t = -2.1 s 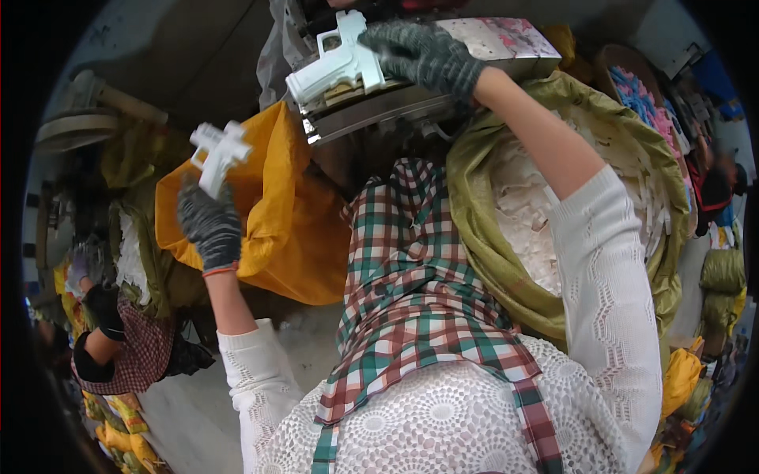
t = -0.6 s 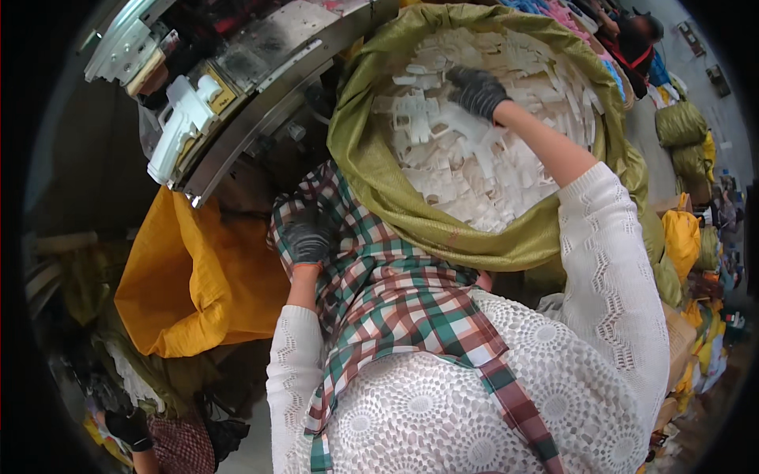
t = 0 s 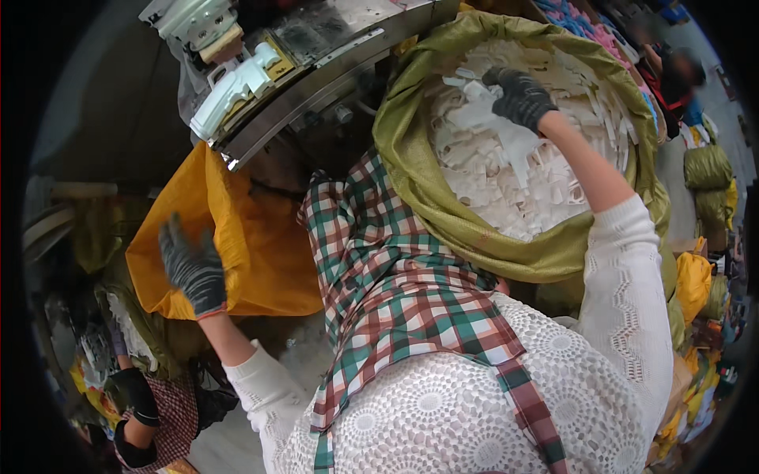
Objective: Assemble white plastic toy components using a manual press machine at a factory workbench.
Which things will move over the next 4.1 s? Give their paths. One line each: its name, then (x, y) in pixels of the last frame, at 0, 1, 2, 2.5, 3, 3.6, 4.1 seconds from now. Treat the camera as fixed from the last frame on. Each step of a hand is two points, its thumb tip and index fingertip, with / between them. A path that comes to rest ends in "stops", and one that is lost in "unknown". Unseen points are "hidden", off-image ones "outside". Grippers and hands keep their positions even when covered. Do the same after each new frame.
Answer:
white plastic toy pistol: (477, 104) (288, 73) (235, 86) (235, 86) (235, 86) (236, 79) hidden
white plastic toy pistol: hidden hidden hidden (442, 155) (327, 134) (297, 88) (237, 85)
left hand: (206, 233)/(177, 218) (229, 127)/(203, 96) (247, 223)/(230, 203) (376, 199)/(358, 153) (310, 163)/(318, 145) (230, 122)/(208, 94) (201, 242)/(163, 234)
right hand: (492, 106)/(486, 81) (352, 85)/(333, 34) (510, 76)/(513, 62) (481, 135)/(469, 113) (396, 134)/(364, 101) (374, 93)/(352, 45) (281, 63)/(258, 45)

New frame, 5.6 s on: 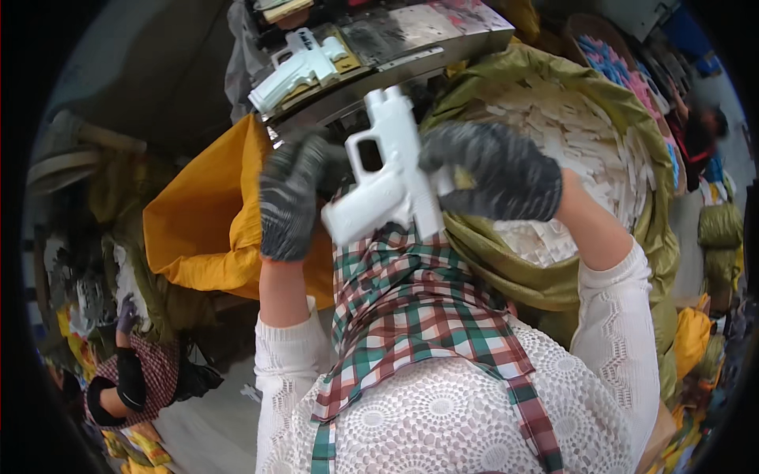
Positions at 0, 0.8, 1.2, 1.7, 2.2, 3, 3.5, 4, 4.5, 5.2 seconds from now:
white plastic toy pistol: (299, 66) (212, 203) hidden hidden hidden hidden hidden hidden hidden hidden
white plastic toy pistol: (389, 175) (290, 74) (289, 71) (289, 71) (289, 71) (294, 62) (205, 208) hidden hidden hidden
white plastic toy pistol: hidden hidden hidden (486, 168) (432, 159) (383, 102) (294, 73) stops
left hand: (310, 160)/(311, 142) (208, 215)/(169, 202) (257, 213)/(232, 187) (324, 214)/(304, 182) (386, 144)/(383, 128) (281, 86)/(268, 62) (197, 204)/(162, 191) (392, 211)/(395, 193) (375, 200)/(374, 186) (386, 196)/(372, 159)
right hand: (443, 199)/(423, 167) (338, 57)/(316, 42) (454, 100)/(442, 89) (496, 164)/(484, 157) (463, 117)/(450, 102) (440, 118)/(425, 69) (328, 54)/(312, 43) (488, 126)/(473, 114) (479, 194)/(470, 180) (476, 161)/(469, 138)

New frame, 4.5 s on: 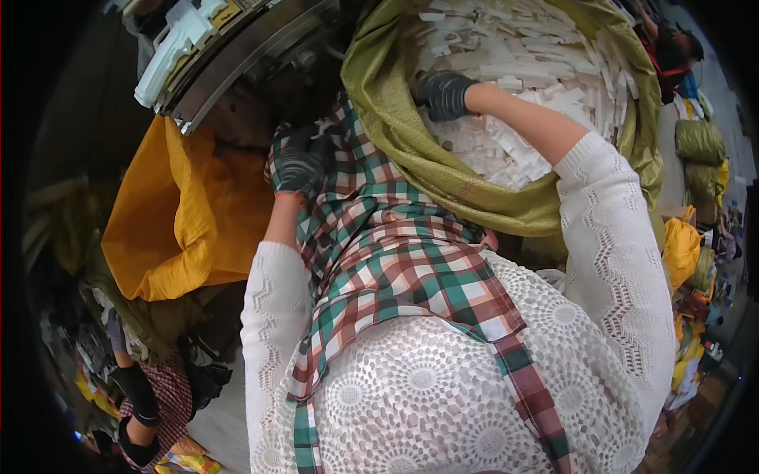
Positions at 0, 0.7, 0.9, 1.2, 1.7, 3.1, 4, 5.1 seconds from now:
white plastic toy pistol: (176, 45) (176, 45) (176, 45) (176, 45) (152, 58) hidden hidden hidden
white plastic toy pistol: hidden (336, 58) (286, 84) (277, 93) (195, 27) (184, 42) (155, 230) hidden
white plastic toy pistol: hidden hidden hidden hidden hidden (494, 59) (214, 30) (185, 41)
left hand: (318, 146)/(315, 132) (315, 140)/(292, 104) (269, 107)/(289, 88) (242, 76)/(254, 59) (167, 121)/(135, 103) (153, 96)/(125, 83) (146, 247)/(112, 247) (227, 202)/(213, 177)
right hand: (433, 116)/(420, 103) (406, 74)/(390, 48) (359, 133)/(321, 126) (364, 68)/(333, 47) (265, 9)/outside (508, 70)/(519, 53) (266, 2)/outside (493, 55)/(483, 37)

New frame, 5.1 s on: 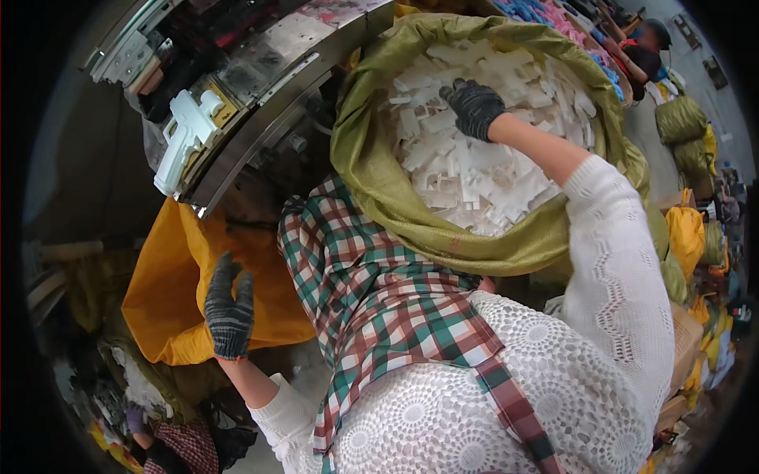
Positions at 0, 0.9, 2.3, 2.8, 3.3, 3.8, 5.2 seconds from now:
white plastic toy pistol: (187, 134) (187, 134) (175, 288) hidden hidden hidden hidden
white plastic toy pistol: hidden (298, 191) (187, 135) (187, 135) (187, 135) (187, 135) hidden
white plastic toy pistol: hidden hidden hidden hidden (301, 210) (297, 156) (191, 131)
left hand: (243, 278)/(228, 256) (300, 217)/(277, 185) (162, 305)/(156, 307) (223, 265)/(209, 251) (279, 196)/(288, 187) (167, 152)/(144, 140) (256, 258)/(238, 242)
right hand: (461, 110)/(450, 94) (341, 210)/(308, 178) (349, 126)/(329, 118) (451, 130)/(426, 114) (340, 199)/(310, 177) (348, 161)/(320, 122) (429, 155)/(409, 150)

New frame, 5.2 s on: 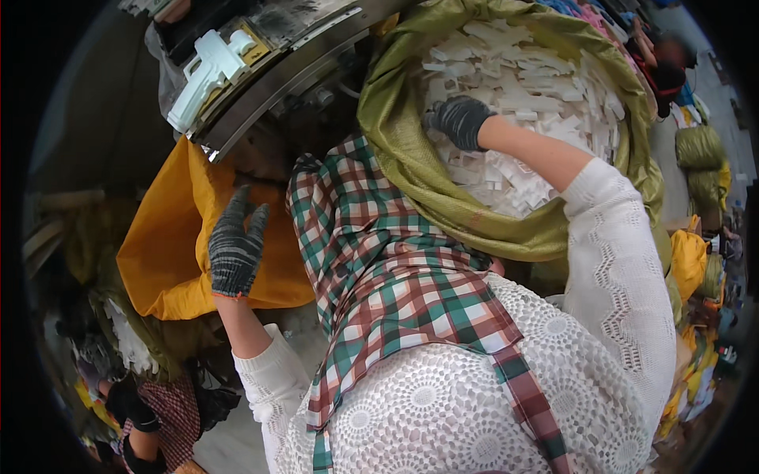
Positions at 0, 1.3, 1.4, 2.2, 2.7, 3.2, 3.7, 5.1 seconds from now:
white plastic toy pistol: (210, 73) (214, 87) (200, 105) hidden hidden hidden hidden hidden
white plastic toy pistol: hidden (268, 88) (260, 85) (194, 75) (194, 75) (194, 75) (198, 78) hidden
white plastic toy pistol: hidden hidden hidden hidden hidden hidden (454, 79) (207, 77)
left hand: (263, 211)/(245, 193) (192, 139)/(170, 113) (189, 157)/(161, 138) (196, 168)/(156, 150) (268, 146)/(254, 98) (223, 240)/(204, 214) (192, 110)/(164, 87) (211, 243)/(193, 227)
right hand: (455, 129)/(435, 120) (339, 97)/(314, 58) (329, 88)/(303, 50) (365, 51)/(342, 38) (475, 52)/(466, 41) (452, 50)/(451, 32) (483, 83)/(457, 58) (441, 92)/(414, 77)

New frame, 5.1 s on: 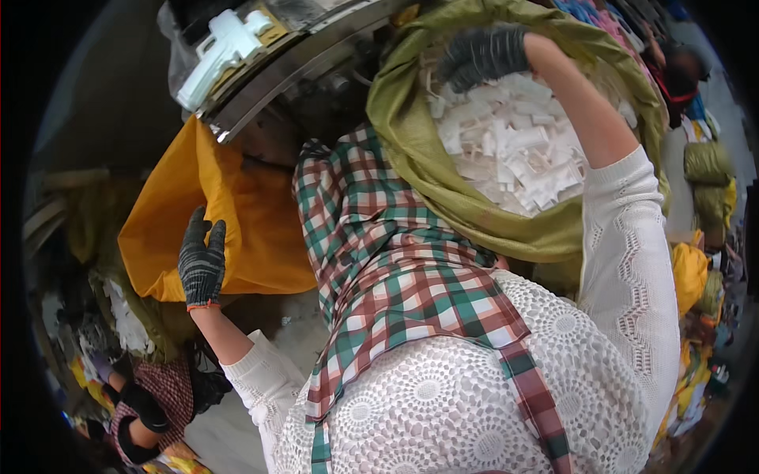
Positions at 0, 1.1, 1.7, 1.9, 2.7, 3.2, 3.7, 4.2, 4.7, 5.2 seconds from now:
white plastic toy pistol: (222, 52) (222, 52) (222, 52) (222, 52) (205, 57) hidden hidden hidden hidden hidden
white plastic toy pistol: hidden (444, 160) (454, 155) (388, 139) (263, 37) (224, 57) (224, 57) (224, 57) (224, 57) (228, 52)
white plastic toy pistol: hidden hidden hidden hidden hidden hidden hidden (382, 136) (348, 125) (297, 52)
left hand: (218, 226)/(201, 209) (410, 166)/(405, 137) (401, 181)/(386, 149) (413, 169)/(390, 123) (214, 113)/(185, 91) (188, 226)/(151, 217) (259, 197)/(244, 177) (378, 157)/(397, 144) (295, 120)/(301, 104) (220, 102)/(195, 77)
right hand: (461, 89)/(435, 72) (407, 65)/(379, 41) (457, 151)/(436, 139) (416, 118)/(387, 98) (333, 35)/(314, 2) (314, 56)/(291, 38) (443, 107)/(438, 94) (440, 155)/(420, 131) (411, 128)/(392, 106) (354, 64)/(329, 17)

